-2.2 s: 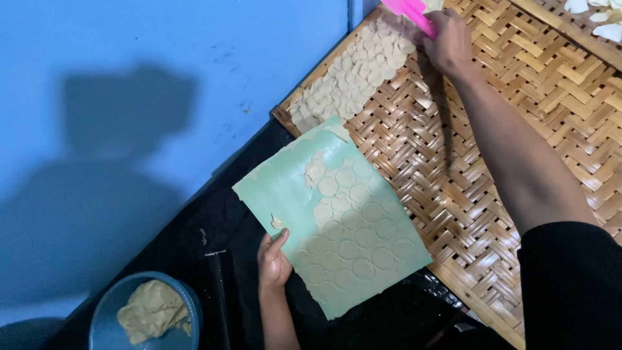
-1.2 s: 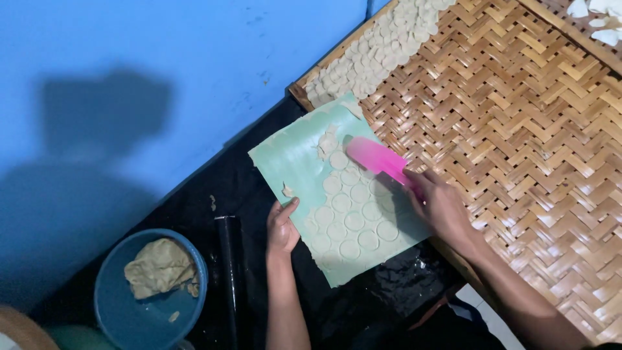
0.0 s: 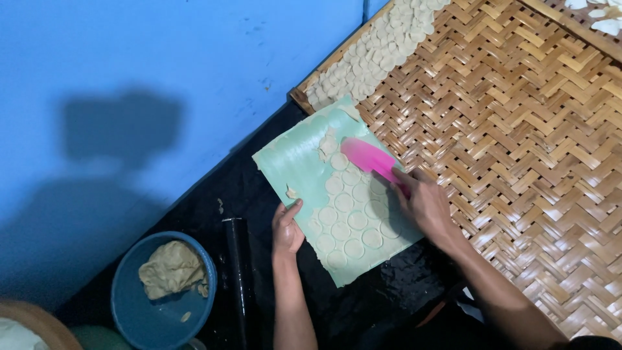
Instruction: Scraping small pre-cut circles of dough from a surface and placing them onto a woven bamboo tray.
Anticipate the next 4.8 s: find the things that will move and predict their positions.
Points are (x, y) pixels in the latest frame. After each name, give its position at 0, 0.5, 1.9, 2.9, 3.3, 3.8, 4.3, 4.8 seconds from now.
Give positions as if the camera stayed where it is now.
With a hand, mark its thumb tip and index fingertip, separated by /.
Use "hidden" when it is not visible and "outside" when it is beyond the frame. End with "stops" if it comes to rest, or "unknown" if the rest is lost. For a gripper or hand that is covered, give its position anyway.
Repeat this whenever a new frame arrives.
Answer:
pink spatula: (377, 161) (374, 167) (458, 29) (460, 29) (454, 21) (412, 91) (368, 182) (360, 173)
small dough circle: (339, 161) (338, 160) (432, 14) (433, 16) (429, 17) hidden hidden hidden
right hand: (395, 186)/(394, 172) (395, 188)/(393, 176) (465, 57)/(465, 44) (467, 54)/(467, 45) (469, 50)/(470, 31) (433, 128)/(433, 111) (405, 211)/(394, 190) (407, 205)/(385, 179)

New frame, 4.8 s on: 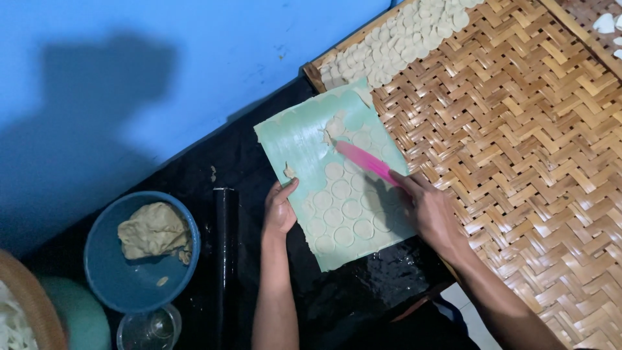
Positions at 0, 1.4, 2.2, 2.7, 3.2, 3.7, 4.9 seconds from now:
green plastic board: (337, 174) (339, 172) (339, 171) (342, 177) (343, 177) (345, 179) (362, 160)
pink spatula: (368, 162) (376, 180) (364, 174) (452, 96) (497, 18) (504, 20) (424, 164)
small dough circle: (334, 171) (337, 170) (333, 156) (431, 69) outside (475, 6) hidden
left hand: (295, 180)/(302, 171) (296, 179)/(304, 168) (297, 180)/(303, 169) (297, 183)/(302, 172) (297, 181)/(302, 169) (299, 183)/(303, 170) (315, 164)/(322, 154)
right hand: (409, 202)/(391, 173) (398, 206)/(395, 192) (388, 201)/(383, 186) (462, 129)/(465, 119) (500, 44)/(503, 39) (515, 46)/(514, 50) (445, 202)/(446, 185)

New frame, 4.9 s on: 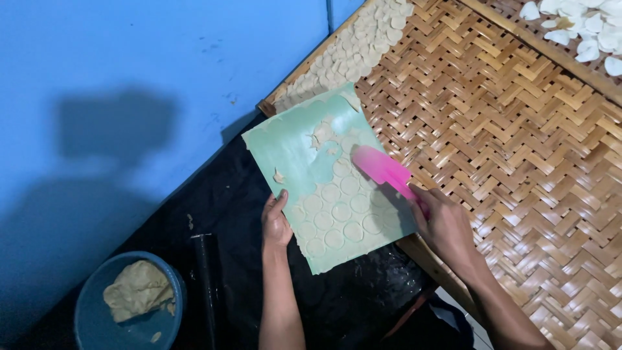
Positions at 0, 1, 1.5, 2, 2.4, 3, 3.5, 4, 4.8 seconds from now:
pink spatula: (388, 172) (380, 175) (378, 162) (444, 35) (430, 27) (437, 21) (390, 160) (388, 163) (383, 160)
small dough circle: (342, 168) (343, 166) (344, 148) (426, 13) (410, 10) (404, 14) hidden hidden hidden
right hand: (414, 205)/(412, 189) (406, 201)/(404, 189) (406, 194)/(404, 182) (451, 68)/(456, 57) (439, 49)/(445, 45) (459, 57)/(459, 39) (414, 189)/(414, 176) (410, 188)/(410, 179) (403, 189)/(403, 176)

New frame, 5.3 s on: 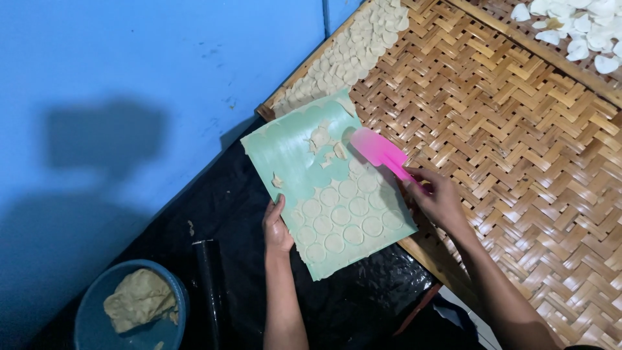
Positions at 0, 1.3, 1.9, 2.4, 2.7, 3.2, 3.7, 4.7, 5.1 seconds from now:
pink spatula: (385, 155) (344, 109) (390, 161) (380, 161) (376, 161) (419, 76) outside outside (397, 142)
small dough circle: (347, 146) (347, 146) (347, 146) (349, 149) (343, 148) (392, 54) outside hidden hidden
right hand: (405, 184)/(405, 173) (350, 142)/(357, 137) (410, 184)/(411, 176) (400, 186)/(404, 179) (398, 185)/(398, 184) (435, 108)/(437, 104) (432, 2)/outside (443, 3)/outside (423, 169)/(422, 158)

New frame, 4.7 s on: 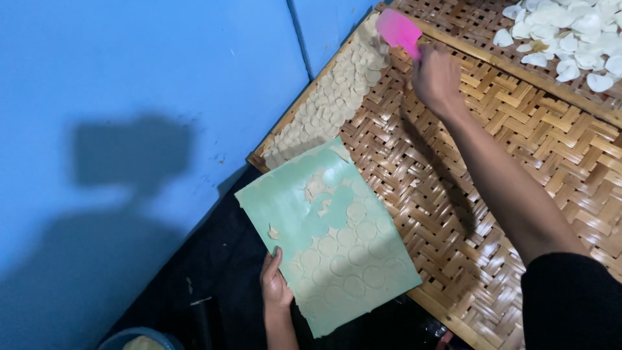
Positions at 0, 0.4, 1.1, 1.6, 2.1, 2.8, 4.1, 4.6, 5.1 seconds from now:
pink spatula: (402, 33) (392, 192) (401, 209) (394, 207) (397, 207) (393, 188) (410, 30) (385, 143) (396, 213)
small dough circle: (359, 188) (359, 188) (359, 188) (359, 188) (359, 188) (365, 169) (390, 30) hidden hidden
right hand: (424, 58)/(421, 49) (419, 220)/(418, 208) (426, 234)/(428, 224) (418, 232)/(419, 222) (419, 233)/(421, 222) (419, 221)/(416, 214) (427, 50)/(427, 51) (418, 166)/(416, 156) (428, 240)/(427, 228)

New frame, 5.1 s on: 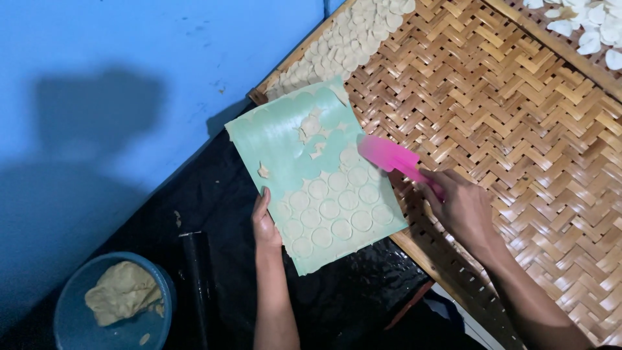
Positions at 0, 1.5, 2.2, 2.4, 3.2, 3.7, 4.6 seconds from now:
pink spatula: (396, 158) (406, 165) (393, 161) (393, 159) (383, 156) (418, 76) outside
small dough circle: (350, 157) (350, 157) (350, 157) (350, 157) (351, 147) (393, 55) outside
right hand: (424, 186)/(425, 175) (439, 190)/(437, 179) (423, 187)/(423, 176) (422, 185)/(423, 174) (416, 183)/(410, 174) (437, 112)/(437, 105) outside

